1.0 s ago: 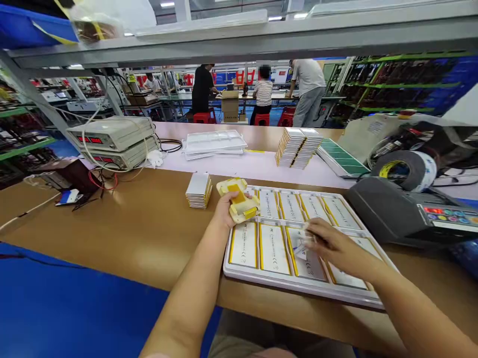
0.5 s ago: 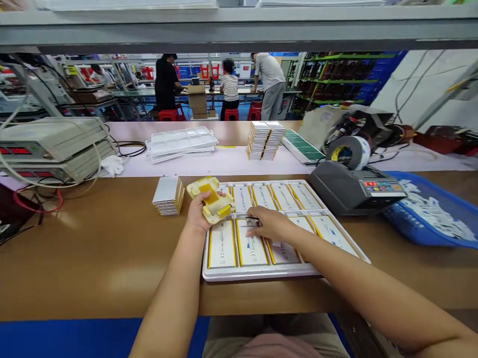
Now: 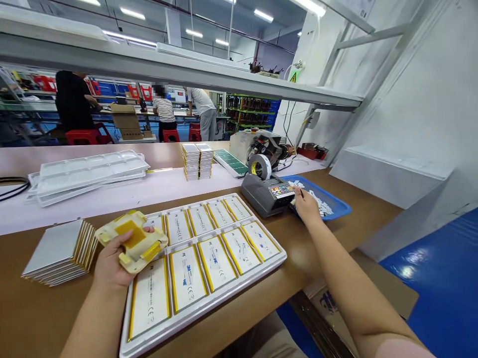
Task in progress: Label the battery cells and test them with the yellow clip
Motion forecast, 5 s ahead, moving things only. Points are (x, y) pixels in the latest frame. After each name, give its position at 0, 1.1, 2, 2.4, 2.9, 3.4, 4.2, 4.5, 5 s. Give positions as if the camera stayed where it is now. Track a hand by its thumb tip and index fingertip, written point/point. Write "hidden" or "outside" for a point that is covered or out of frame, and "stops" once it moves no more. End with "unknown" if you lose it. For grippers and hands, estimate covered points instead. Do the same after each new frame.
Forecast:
yellow clip fixture: (132, 241) (134, 247) (101, 260) (102, 257) (112, 255) (124, 246) stops
black tweezers: (302, 193) (285, 215) (151, 279) (162, 270) (164, 272) (165, 266) (161, 266) (165, 265) (165, 271)
black tape strip with white backing: hidden (267, 208) (151, 308) (155, 299) stops
left hand: (137, 236)/(140, 223) (135, 241)/(143, 230) (94, 249)/(100, 230) (102, 249)/(108, 238) (115, 245)/(124, 235) (123, 240)/(130, 231) (118, 240)/(129, 234) stops
right hand: (295, 189)/(289, 188) (268, 211)/(270, 213) (148, 285)/(148, 274) (161, 272)/(157, 274) (163, 275)/(162, 276) (156, 284)/(163, 277) (154, 285)/(162, 277) (160, 284)/(165, 277) (159, 298)/(169, 284)

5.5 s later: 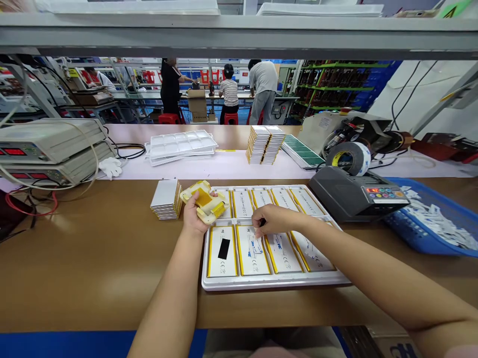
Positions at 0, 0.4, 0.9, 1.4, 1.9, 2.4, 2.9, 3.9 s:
yellow clip fixture: (203, 201) (204, 199) (203, 198) (205, 196) (205, 195) (205, 196) (206, 194) (229, 202)
black tweezers: (261, 223) (278, 213) (284, 219) (319, 219) (337, 229) (351, 221) (348, 219) (351, 224)
left hand: (200, 191)/(207, 188) (201, 190)/(208, 187) (201, 190)/(208, 185) (202, 188)/(208, 183) (201, 188)/(207, 182) (202, 188)/(207, 183) (202, 187)/(206, 182) (232, 196)/(238, 191)
right hand: (257, 239)/(261, 232) (274, 235)/(276, 229) (279, 236)/(282, 231) (315, 231)/(319, 227) (331, 243)/(331, 239) (341, 234)/(343, 231) (338, 233)/(339, 229) (351, 221)/(354, 223)

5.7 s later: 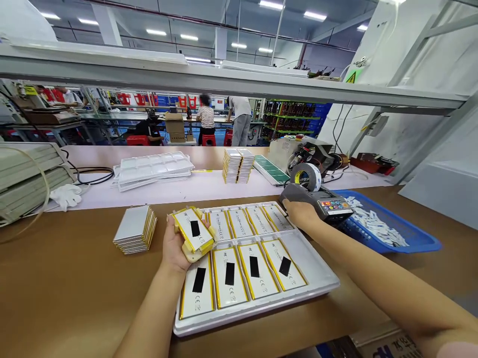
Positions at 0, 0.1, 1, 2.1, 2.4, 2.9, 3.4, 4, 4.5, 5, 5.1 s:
yellow clip fixture: (194, 244) (194, 244) (194, 246) (170, 238) (136, 193) (141, 210) (209, 234) (204, 228) (207, 229) (204, 237) (202, 238)
white battery cell with yellow edges: (276, 216) (276, 216) (251, 197) (175, 228) (163, 227) (145, 224) (129, 222) stops
white battery cell with black tape: (284, 265) (284, 265) (284, 265) (284, 265) (284, 265) (284, 265) (284, 265) (284, 265) (286, 259) (235, 232) (224, 226)
black tweezers: (286, 214) (287, 214) hidden (270, 225) (267, 227) (267, 227) (274, 224) (285, 239) hidden hidden hidden
left hand: (172, 217)/(196, 213) (173, 216)/(196, 214) (173, 217)/(197, 217) (175, 222)/(177, 215) (147, 206)/(132, 197) (145, 202)/(135, 202) (206, 222)/(214, 222) (205, 217)/(211, 216) (204, 216)/(211, 217) (193, 221)/(214, 219) (193, 220)/(213, 217)
right hand: (290, 210)/(286, 207) (291, 212)/(288, 210) (252, 195)/(254, 188) (271, 218)/(270, 223) (269, 220)/(268, 223) (269, 220)/(268, 223) (274, 222)/(275, 218) (294, 240)/(290, 241) (284, 236)/(289, 244) unknown

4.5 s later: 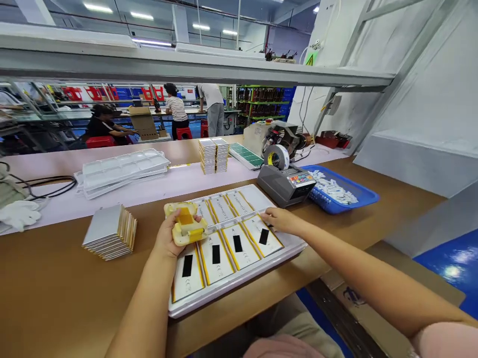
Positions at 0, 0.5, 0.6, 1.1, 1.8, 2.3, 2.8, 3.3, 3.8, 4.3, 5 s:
yellow clip fixture: (186, 223) (184, 230) (181, 232) (178, 236) (172, 233) (174, 246) (166, 241) (167, 235) (105, 214) (102, 214) (172, 231)
white battery cell with black tape: (263, 236) (213, 220) (201, 217) (178, 224) (173, 222) hidden hidden hidden hidden hidden hidden
white battery cell with yellow edges: (240, 203) (240, 203) (240, 203) (240, 203) (234, 205) (169, 226) (163, 226) (168, 224) hidden hidden (80, 232)
white battery cell with black tape: (239, 245) (239, 245) (239, 245) (239, 245) (239, 245) (239, 245) (239, 245) (239, 245) (241, 234) (241, 233) (237, 227)
black tweezers: hidden hidden hidden (243, 197) hidden hidden (241, 225) (249, 238) hidden hidden hidden
left hand: (181, 210)/(188, 210) (170, 217)/(191, 212) (169, 216)/(190, 210) (158, 212)/(181, 207) (151, 211)/(176, 205) (144, 218)/(172, 207) (162, 223)/(171, 211) (168, 221)/(172, 210) (118, 203)/(114, 200) (116, 223)/(99, 216) (164, 217)/(178, 217)

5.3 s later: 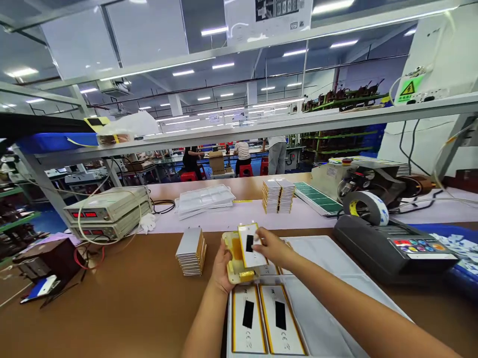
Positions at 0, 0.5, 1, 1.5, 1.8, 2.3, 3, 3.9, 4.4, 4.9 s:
yellow clip fixture: (237, 257) (236, 263) (236, 261) (234, 268) (236, 268) (229, 265) (233, 262) (196, 232) (198, 227) (238, 260)
white battery cell with black tape: (252, 245) (235, 249) (235, 250) (231, 253) hidden hidden hidden hidden hidden hidden
white battery cell with yellow edges: (288, 254) (288, 254) (288, 254) (246, 246) (234, 251) (228, 251) (234, 251) hidden hidden (189, 240)
white battery cell with black tape: (280, 317) (280, 317) (280, 317) (280, 317) (280, 317) (280, 317) (280, 317) (299, 293) (301, 300) (261, 252)
black tweezers: hidden (291, 246) (300, 248) (287, 246) (278, 244) (263, 241) (296, 305) hidden hidden hidden
black tape strip with white backing: (280, 314) (280, 314) (280, 314) (280, 314) (280, 314) (280, 314) (280, 314) (298, 290) (301, 298) (262, 251)
left hand: (227, 240)/(245, 240) (219, 239)/(240, 236) (218, 238)/(237, 236) (218, 240)/(239, 236) (220, 241)/(235, 235) (211, 243)/(231, 235) (232, 246)/(237, 238) (204, 235)/(194, 226) (203, 230)/(191, 219) (228, 245)/(245, 243)
right hand: (255, 248)/(257, 242) (292, 239)/(287, 235) (293, 244)/(293, 243) (250, 242)/(250, 235) (237, 245)/(239, 240) (263, 237)/(266, 236) (299, 295)/(296, 291) (301, 292)/(305, 292) (302, 299)/(303, 299) (263, 258)/(264, 252)

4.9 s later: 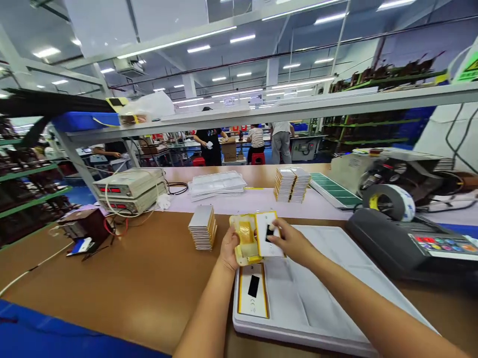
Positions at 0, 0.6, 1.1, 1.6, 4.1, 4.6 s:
yellow clip fixture: (246, 239) (237, 246) (233, 249) (241, 253) hidden (233, 237)
white battery cell with black tape: (269, 234) (238, 233) (234, 238) (239, 241) hidden hidden
white battery cell with yellow edges: (273, 241) (273, 241) (270, 244) (250, 227) (202, 212) (202, 212)
black tweezers: hidden hidden hidden hidden (280, 270) (272, 278)
black tape strip with white backing: (270, 233) (239, 232) (235, 236) (241, 238) hidden hidden
left hand: (237, 224)/(254, 224) (220, 224)/(239, 220) (219, 227)/(235, 226) (223, 227)/(244, 222) unknown
right hand: (270, 239)/(272, 234) (283, 228)/(279, 221) (273, 235)/(276, 235) (252, 230)/(254, 220) (282, 262)/(279, 255) (264, 272)/(266, 270)

